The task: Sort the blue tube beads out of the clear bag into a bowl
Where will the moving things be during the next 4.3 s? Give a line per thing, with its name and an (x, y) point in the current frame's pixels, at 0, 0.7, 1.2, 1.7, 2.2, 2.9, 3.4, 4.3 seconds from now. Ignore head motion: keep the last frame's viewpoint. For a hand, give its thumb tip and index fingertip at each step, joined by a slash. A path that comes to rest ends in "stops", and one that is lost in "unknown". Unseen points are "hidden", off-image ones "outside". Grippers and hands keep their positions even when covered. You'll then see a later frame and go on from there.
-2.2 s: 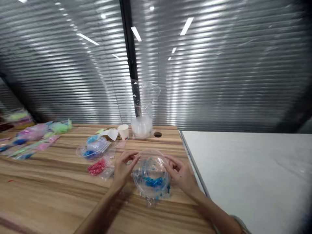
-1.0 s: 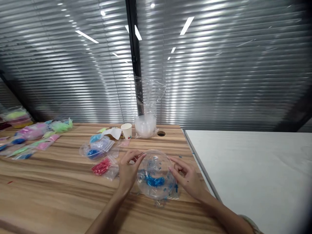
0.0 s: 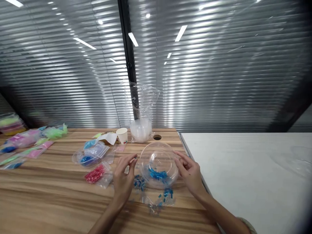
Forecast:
clear plastic bowl with blue beads: (159, 166) (155, 174) (153, 175) (150, 174) (160, 164) (166, 156) (167, 157) (167, 159)
left hand: (135, 159)/(137, 155) (144, 168)/(150, 165) (146, 171)/(148, 174) (144, 168)/(149, 166) (139, 164)/(140, 164) (166, 192)/(166, 185) (167, 197)/(168, 190) (175, 194)/(175, 188)
right hand: (175, 159)/(171, 152) (171, 166)/(166, 158) (169, 170)/(163, 161) (167, 174)/(161, 163) (176, 159)/(174, 151) (182, 157)/(178, 149) (181, 156)/(177, 147) (179, 157)/(173, 148)

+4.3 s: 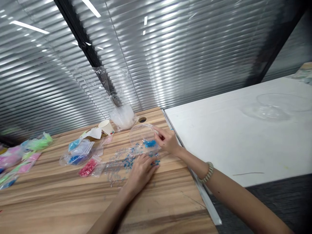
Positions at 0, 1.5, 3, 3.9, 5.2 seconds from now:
clear plastic bowl with blue beads: (146, 139) (146, 139) (143, 144) (142, 145) (138, 147)
left hand: (158, 165)/(158, 160) (150, 163)/(154, 162) (145, 161)/(151, 161) (146, 162)/(152, 163) (151, 167)/(154, 168)
right hand: (156, 134)/(151, 128) (157, 132)/(153, 127) (154, 136)/(150, 132) (154, 137)/(149, 133) (152, 140)/(147, 135)

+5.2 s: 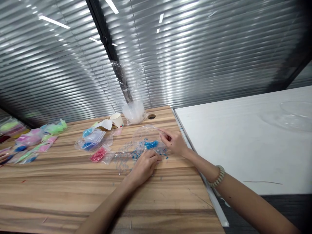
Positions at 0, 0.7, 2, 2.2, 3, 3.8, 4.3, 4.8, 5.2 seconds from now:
left hand: (159, 161)/(162, 163) (159, 160)/(161, 163) (157, 158)/(161, 162) (157, 159)/(161, 163) (155, 155)/(158, 156) (147, 148)/(149, 147) (149, 149)/(150, 149) (151, 151)/(151, 151) (152, 151)/(152, 151)

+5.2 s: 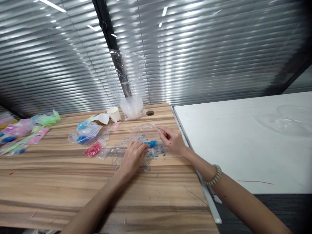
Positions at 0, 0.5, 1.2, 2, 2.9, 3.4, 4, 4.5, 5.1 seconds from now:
left hand: (149, 148)/(149, 148) (151, 152)/(151, 152) (151, 153)/(152, 152) (152, 154)/(152, 153) (152, 154)/(152, 152) (152, 154)/(152, 153) (153, 154)/(152, 152) (151, 152)/(152, 153) (145, 146)/(148, 147)

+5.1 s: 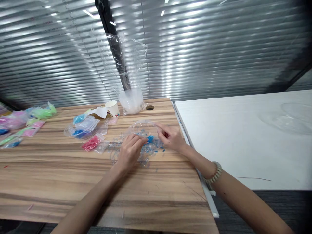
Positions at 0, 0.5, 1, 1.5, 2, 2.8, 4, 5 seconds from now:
clear plastic bowl with blue beads: (144, 136) (144, 136) (145, 136) (152, 127) (154, 126) (152, 126) (155, 124) (153, 126)
left hand: (144, 141)/(147, 142) (144, 143)/(150, 139) (147, 147)/(148, 148) (148, 147)/(151, 147) (153, 155)/(158, 148) (147, 151)/(153, 153) (127, 149)/(135, 148) (133, 147)/(134, 151)
right hand: (160, 131)/(153, 124) (160, 131)/(152, 125) (160, 131)/(152, 125) (169, 122)/(165, 117) (170, 121)/(167, 117) (169, 122)/(165, 117) (171, 119)/(168, 115) (169, 120)/(166, 117)

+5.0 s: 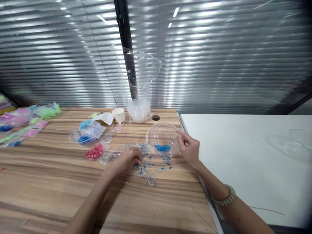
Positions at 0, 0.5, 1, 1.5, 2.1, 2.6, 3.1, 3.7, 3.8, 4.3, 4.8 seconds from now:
clear plastic bowl with blue beads: (162, 140) (162, 141) (161, 143) (161, 141) (162, 139) (162, 140) (161, 141) (163, 140) (164, 140) (162, 138) (156, 143)
left hand: (139, 159)/(140, 164) (152, 161)/(153, 165) (148, 161)/(150, 164) (148, 161)/(149, 165) (151, 160)/(154, 165) (154, 163)/(155, 168) (154, 164)/(156, 168) (151, 153)/(149, 155) (150, 150)/(147, 152) (147, 150)/(145, 151) (144, 146)/(143, 147)
right hand: (180, 136)/(176, 132) (179, 138)/(174, 132) (176, 139)/(172, 132) (177, 138)/(172, 132) (177, 136)/(174, 131) (177, 136)/(174, 130) (177, 138)/(173, 133) (179, 137)/(176, 132) (180, 136)/(177, 132) (179, 136)/(177, 131) (173, 141)/(169, 135)

